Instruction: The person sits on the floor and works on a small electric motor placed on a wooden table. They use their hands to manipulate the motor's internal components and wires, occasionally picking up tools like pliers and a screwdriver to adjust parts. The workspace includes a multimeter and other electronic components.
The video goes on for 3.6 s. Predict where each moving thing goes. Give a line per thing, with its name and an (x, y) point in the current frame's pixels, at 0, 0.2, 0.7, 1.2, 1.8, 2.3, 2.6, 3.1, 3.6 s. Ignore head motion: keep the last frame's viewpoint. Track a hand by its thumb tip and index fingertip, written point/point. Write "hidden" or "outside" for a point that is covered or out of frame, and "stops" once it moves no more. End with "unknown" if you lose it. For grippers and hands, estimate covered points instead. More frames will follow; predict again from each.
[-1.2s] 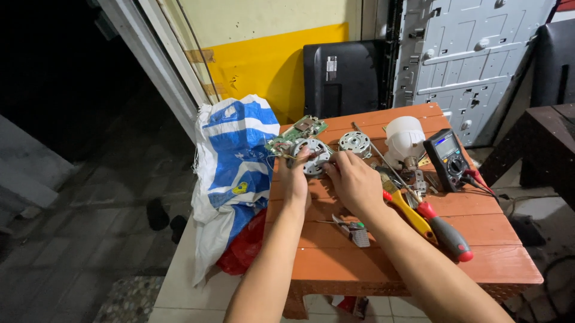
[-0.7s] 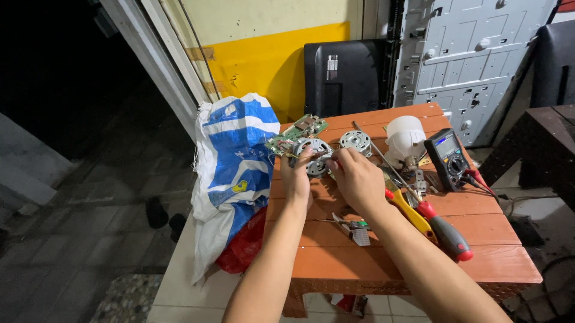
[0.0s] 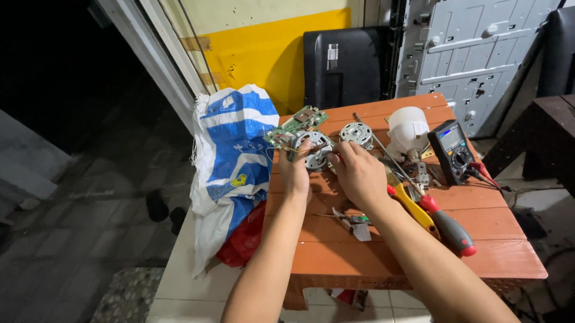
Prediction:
small red-handled screwdriver: (390, 190) (390, 192) (391, 189) (388, 189) (391, 180) (392, 181) (391, 182) (406, 179) (401, 159)
right hand: (330, 157)/(336, 153) (331, 158)/(336, 153) (330, 158)/(335, 152) (330, 160)/(328, 156) (336, 158)/(330, 155) (335, 160)/(330, 157) (334, 160)/(330, 158) (354, 144)/(349, 135) (344, 148)/(338, 143)

